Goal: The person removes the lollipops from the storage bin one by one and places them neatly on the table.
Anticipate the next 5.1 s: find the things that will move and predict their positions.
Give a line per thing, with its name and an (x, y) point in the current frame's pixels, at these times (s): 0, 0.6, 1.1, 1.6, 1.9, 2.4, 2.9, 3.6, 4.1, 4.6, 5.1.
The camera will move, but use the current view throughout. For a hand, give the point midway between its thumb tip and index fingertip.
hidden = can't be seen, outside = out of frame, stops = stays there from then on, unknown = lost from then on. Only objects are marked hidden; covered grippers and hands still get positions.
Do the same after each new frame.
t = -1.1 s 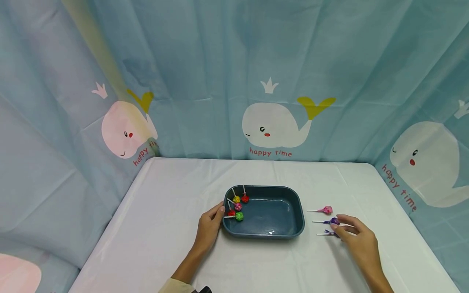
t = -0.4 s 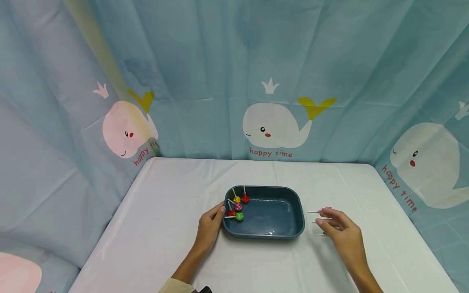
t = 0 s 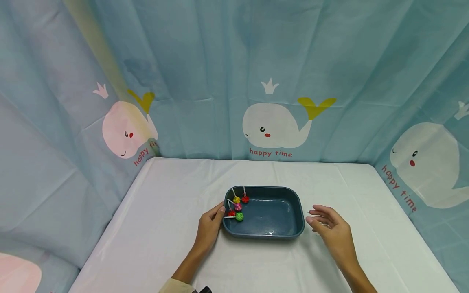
green lollipop: (238, 216) (238, 216) (238, 216) (238, 216) (238, 216) (238, 216) (238, 216) (238, 217) (238, 217) (245, 214) (258, 208)
right hand: (307, 213) (287, 212) (273, 213) (260, 213) (254, 212) (247, 209) (240, 211) (234, 216) (233, 219) (239, 216) (251, 210)

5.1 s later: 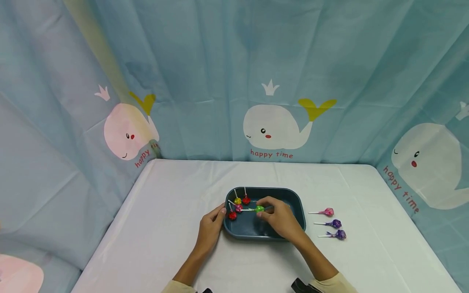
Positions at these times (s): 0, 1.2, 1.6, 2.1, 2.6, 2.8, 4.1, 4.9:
green lollipop: (259, 209) (291, 215) (302, 217) (314, 222) (325, 231) (329, 235) (346, 245) (347, 247)
right hand: (252, 211) (285, 216) (296, 217) (308, 221) (321, 230) (326, 235) (343, 245) (341, 233)

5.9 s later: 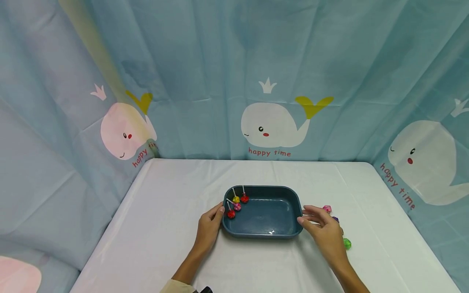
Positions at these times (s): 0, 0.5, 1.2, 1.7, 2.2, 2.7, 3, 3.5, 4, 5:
red lollipop: (245, 198) (245, 198) (245, 198) (245, 198) (245, 198) (245, 198) (245, 198) (245, 198) (246, 201) (255, 201)
right hand: (298, 213) (283, 211) (266, 206) (257, 201) (249, 198) (244, 198) (243, 198) (238, 201) (237, 205) (248, 202)

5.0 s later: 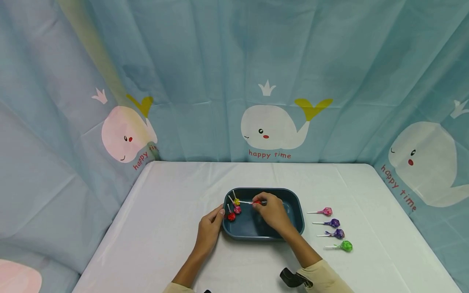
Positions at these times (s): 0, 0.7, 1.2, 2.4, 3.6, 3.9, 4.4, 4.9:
red lollipop: (255, 203) (271, 202) (288, 201) (327, 204) (353, 209) stops
right hand: (248, 204) (265, 203) (282, 201) (324, 203) (353, 210) stops

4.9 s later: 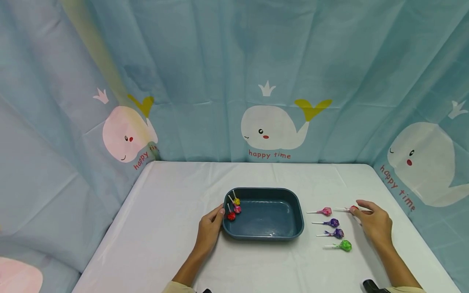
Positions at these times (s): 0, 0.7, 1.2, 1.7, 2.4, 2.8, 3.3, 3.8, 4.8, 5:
right hand: (354, 208) (335, 199) (319, 197) (304, 197) (286, 197) (271, 199) (256, 199) (246, 201) (234, 205) (233, 206)

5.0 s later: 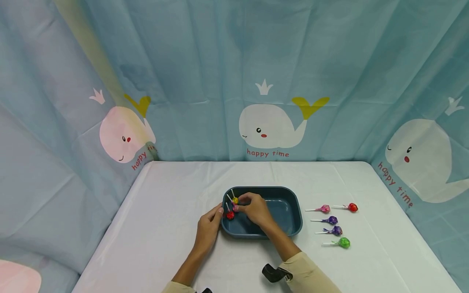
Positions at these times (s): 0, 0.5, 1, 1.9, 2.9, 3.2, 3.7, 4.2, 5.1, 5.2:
pink lollipop: (235, 208) (235, 208) (236, 209) (249, 205) (272, 204) (280, 205) (293, 205) (306, 208) (335, 211) (337, 212)
right hand: (232, 205) (229, 208) (229, 210) (243, 204) (267, 203) (275, 204) (289, 205) (303, 205) (333, 210) (335, 210)

